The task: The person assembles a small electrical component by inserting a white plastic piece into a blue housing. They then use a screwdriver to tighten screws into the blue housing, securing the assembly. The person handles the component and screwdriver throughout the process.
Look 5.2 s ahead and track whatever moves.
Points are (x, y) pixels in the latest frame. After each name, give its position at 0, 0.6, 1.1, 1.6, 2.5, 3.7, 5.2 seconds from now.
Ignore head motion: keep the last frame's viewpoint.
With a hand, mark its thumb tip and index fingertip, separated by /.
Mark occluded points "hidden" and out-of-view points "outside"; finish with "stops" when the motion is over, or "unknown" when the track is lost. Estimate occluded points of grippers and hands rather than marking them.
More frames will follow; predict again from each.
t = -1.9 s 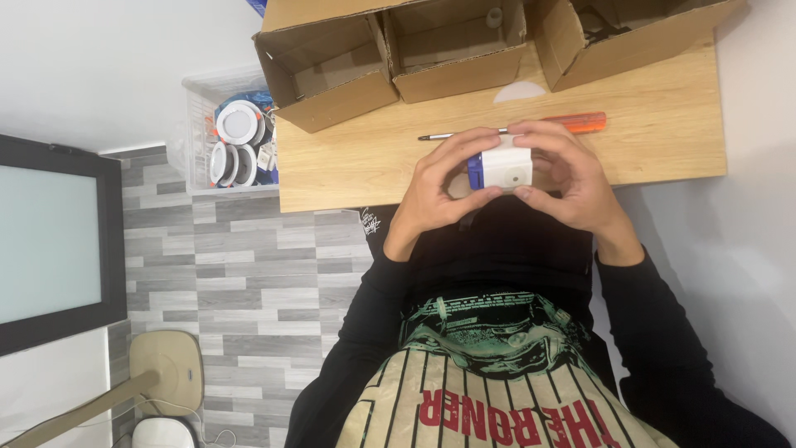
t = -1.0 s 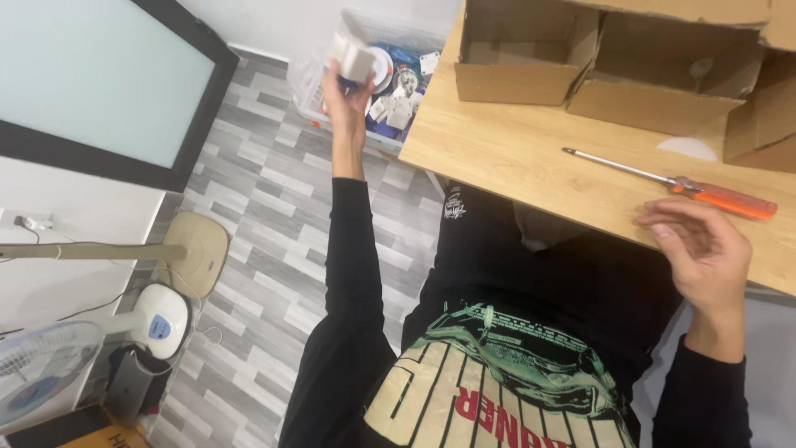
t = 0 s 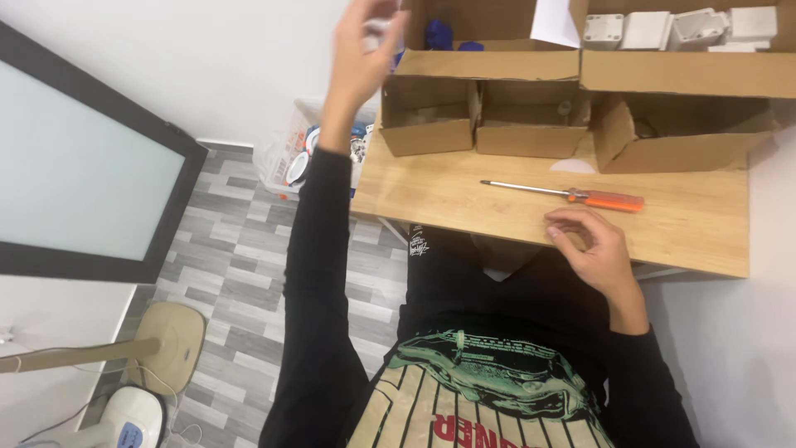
blue socket housing: hidden hidden outside (551, 171) (554, 197) (559, 175) (557, 184)
black rubber gasket: hidden hidden hidden hidden hidden (596, 179) (558, 181)
left hand: (402, 17)/(398, 4) (439, 22)/(435, 18) outside (543, 196)/(538, 184) (553, 220)/(545, 218) (546, 197)/(540, 164) (547, 185)/(553, 184)
right hand: (550, 230)/(549, 218) (556, 224)/(554, 213) (565, 220)/(561, 207) (670, 111)/(677, 121) (658, 139)/(682, 124) (611, 191)/(627, 171) (570, 190)/(570, 189)

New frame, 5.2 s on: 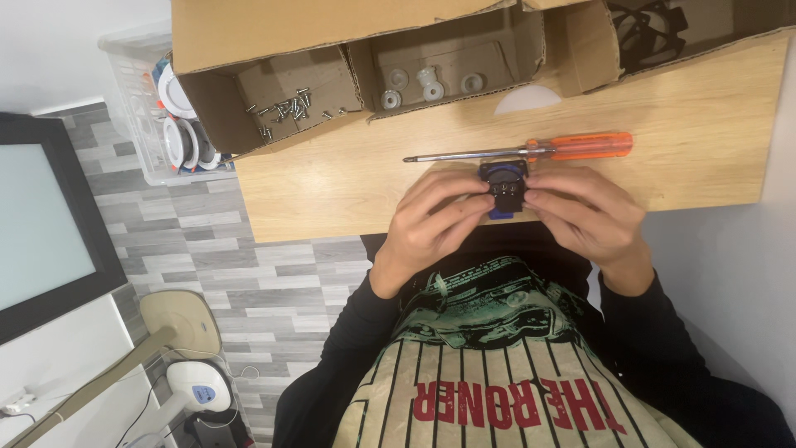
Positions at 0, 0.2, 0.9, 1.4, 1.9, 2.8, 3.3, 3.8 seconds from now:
blue socket housing: (504, 190) (504, 190) (503, 190) (502, 190) (501, 190) (502, 203) (499, 210) (460, 217)
black rubber gasket: (505, 185) (505, 186) (503, 185) (504, 186) (502, 190) (504, 203) (501, 209) (467, 215)
left hand: (490, 202)/(498, 201) (487, 200)/(496, 201) (485, 201)/(492, 203) (488, 202)/(491, 202) (486, 204)/(488, 206) (509, 238)/(498, 186) (502, 236)/(494, 191) (476, 243)/(444, 190)
right hand: (524, 189)/(523, 190) (523, 191)/(522, 194) (521, 194)/(519, 195) (518, 192)/(518, 197) (522, 192)/(516, 202) outside unknown

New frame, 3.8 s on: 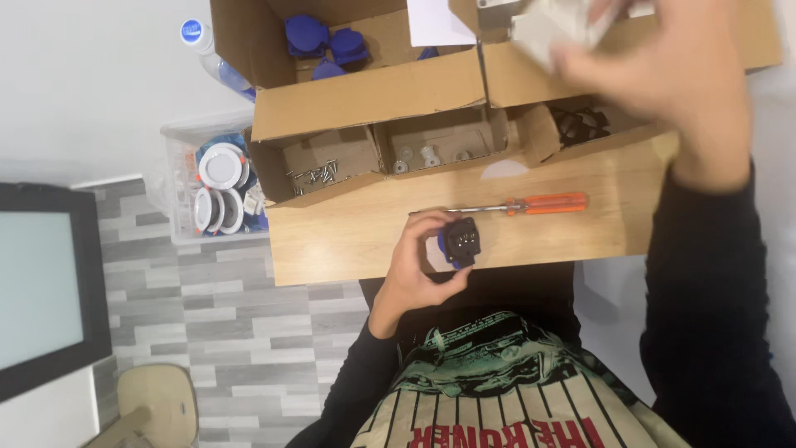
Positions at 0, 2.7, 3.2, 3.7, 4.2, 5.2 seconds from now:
blue socket housing: (458, 243) (488, 242) (485, 242) (482, 243) stops
left hand: (471, 265)/(445, 219) (499, 268)/(492, 235) (500, 265)/(503, 238) (499, 269)/(493, 237) (504, 273)/(491, 238) (497, 269)/(491, 237)

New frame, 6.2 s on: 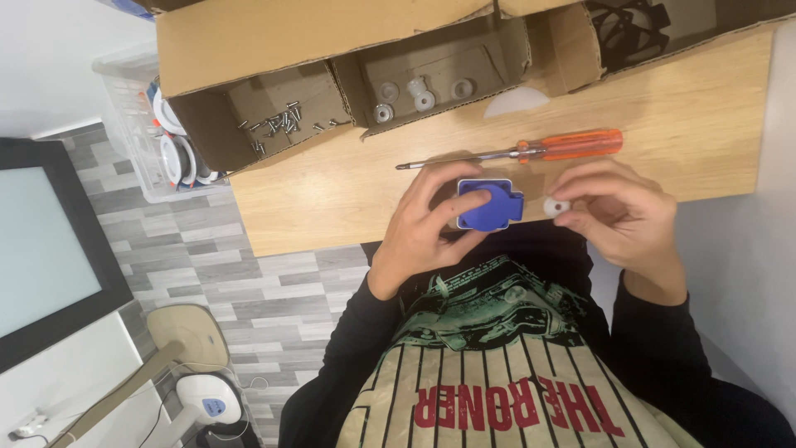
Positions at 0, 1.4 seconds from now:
blue socket housing: (489, 205) (482, 220)
left hand: (494, 224)/(487, 195) (494, 231)/(484, 215)
right hand: (553, 221)/(556, 196) (511, 211)/(517, 200)

